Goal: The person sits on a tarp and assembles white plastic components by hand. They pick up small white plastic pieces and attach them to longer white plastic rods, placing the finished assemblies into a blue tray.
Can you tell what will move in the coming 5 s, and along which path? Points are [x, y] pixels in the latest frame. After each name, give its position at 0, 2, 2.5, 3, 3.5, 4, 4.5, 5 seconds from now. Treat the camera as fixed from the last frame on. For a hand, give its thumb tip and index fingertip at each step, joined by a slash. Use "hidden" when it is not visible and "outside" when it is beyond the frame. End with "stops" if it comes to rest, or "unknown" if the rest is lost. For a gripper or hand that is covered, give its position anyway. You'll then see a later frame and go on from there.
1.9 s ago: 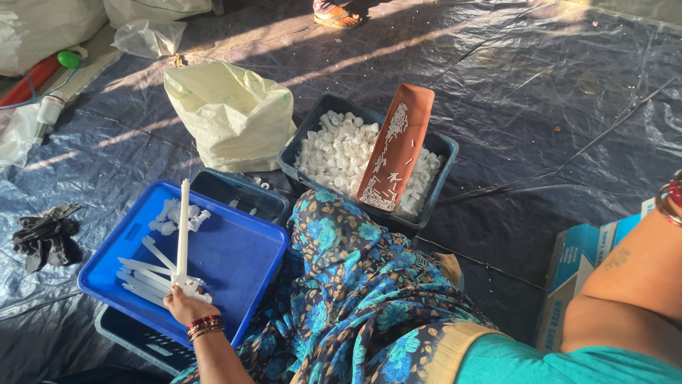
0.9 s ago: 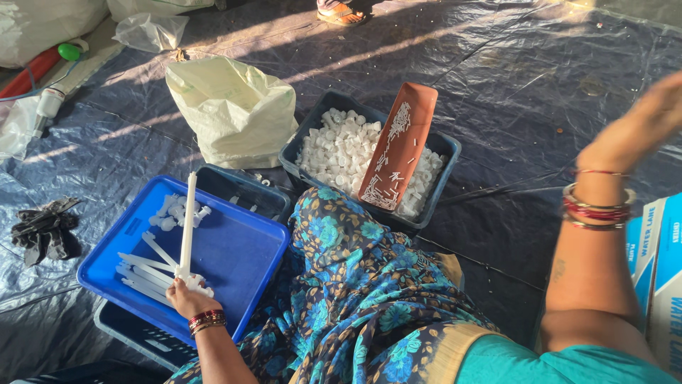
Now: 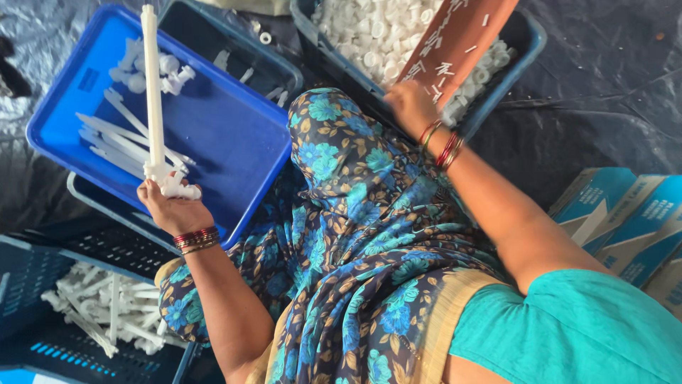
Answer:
white plastic rod with fitted head: [153, 101] hidden hidden [121, 59] [146, 82] [191, 51] [178, 39] [186, 47]
tiny white plastic pin: hidden hidden hidden outside [494, 83] [201, 98] [191, 123] hidden

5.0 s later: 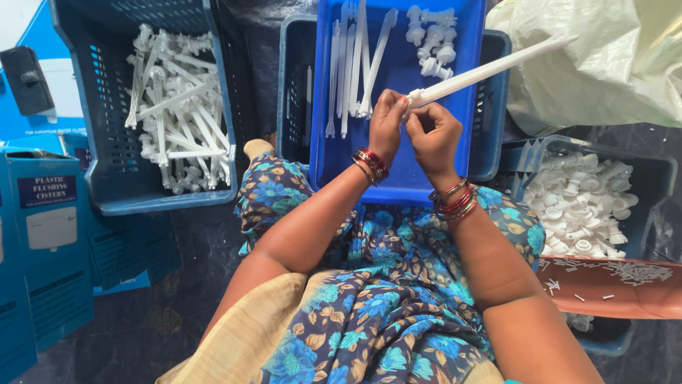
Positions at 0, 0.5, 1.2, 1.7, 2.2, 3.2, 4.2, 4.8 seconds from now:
white plastic rod with fitted head: [480, 74] [434, 85] [448, 135] [438, 139] [446, 142] [444, 139] [413, 64] hidden
left hand: [404, 99]/[406, 105] [386, 105]/[383, 107] [374, 97]/[375, 100] [371, 101]/[374, 98] [383, 123]/[380, 104] [378, 113]/[377, 99] [384, 96]/[368, 67] [392, 118]/[379, 109]
right hand: [409, 114]/[411, 117] [390, 110]/[387, 114] [377, 124]/[397, 105] [372, 125]/[390, 109] [382, 127]/[396, 113] [388, 123]/[396, 114] [412, 120]/[431, 80] [398, 136]/[409, 111]

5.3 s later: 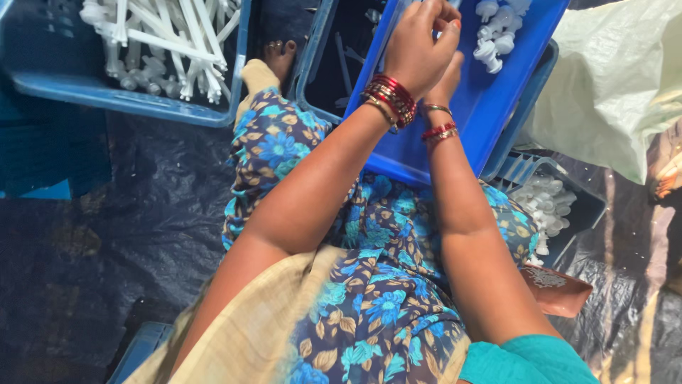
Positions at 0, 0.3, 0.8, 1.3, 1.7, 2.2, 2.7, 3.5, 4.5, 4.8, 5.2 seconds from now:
long white plastic rod: hidden [516, 26] [541, 53] [526, 121] [494, 87] [499, 133] [514, 136] [521, 141] [515, 113] [469, 56] [481, 47]
small white plastic connector: hidden hidden [471, 72] [458, 82] [454, 75] [467, 82] [479, 88] [489, 92] [445, 71] [433, 65] [410, 50]
left hand: [454, 24]/[450, 19] [456, 26]/[451, 24] [475, 50]/[457, 60] [482, 99]/[468, 84] [460, 82]/[461, 61] [477, 96]/[472, 76] [483, 99]/[486, 79] [492, 101]/[492, 83] [466, 81]/[464, 72] [442, 41]/[440, 42] [412, 27]/[416, 18]
right hand: [414, 56]/[438, 49] [486, 44]/[502, 40] [507, 93]/[489, 73] [564, 95]/[548, 89] [487, 97]/[489, 87] [478, 107]/[493, 87] [484, 105]/[496, 88] [488, 108]/[500, 89] [489, 115]/[508, 90] unknown

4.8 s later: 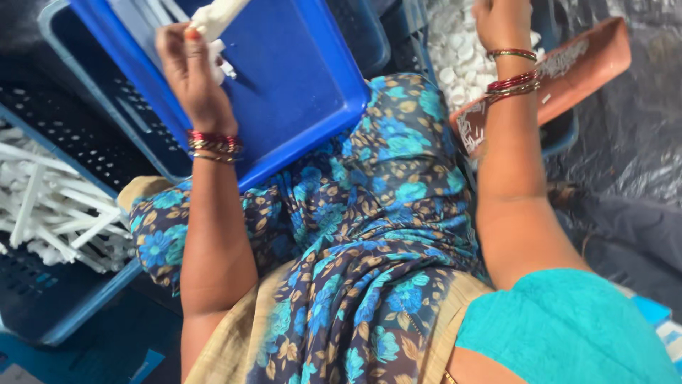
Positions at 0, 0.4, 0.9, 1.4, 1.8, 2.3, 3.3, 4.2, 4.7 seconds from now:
long white plastic rod: [226, 11] outside outside outside outside outside outside outside [268, 3]
small white plastic connector: [213, 53] [201, 54] [180, 30] [182, 29] [184, 30] [193, 32] [231, 42] [250, 39] [252, 44]
left hand: [189, 34]/[195, 31] [176, 42]/[172, 30] [159, 2]/[154, 1] outside/[158, 0] outside [173, 9]/[176, 11] [217, 39]/[220, 34] [241, 33]/[253, 35] [243, 33]/[254, 36]

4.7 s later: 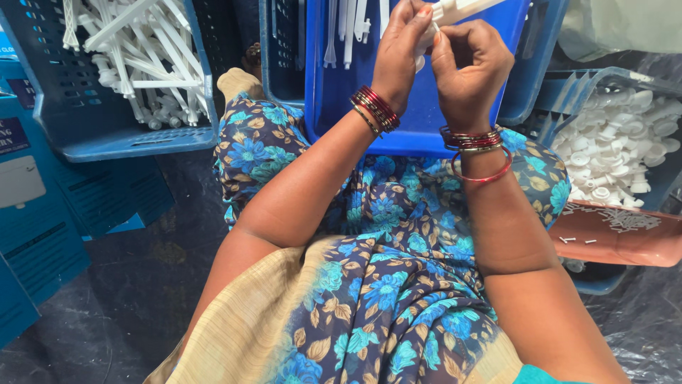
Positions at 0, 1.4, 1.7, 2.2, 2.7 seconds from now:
long white plastic rod: [474, 5] [487, 73] [463, 87] [461, 88] [462, 78]
small white plastic connector: [428, 30] [398, 39] [382, 37] stops
left hand: [425, 13]/[431, 21] [389, 20]/[389, 27] [385, 26]/[384, 26] [400, 58]/[384, 33] [407, 53]/[387, 31]
right hand: [437, 35]/[442, 36] [392, 62]/[419, 25] [382, 70]/[402, 40] [383, 69]/[402, 45] [388, 64]/[402, 40]

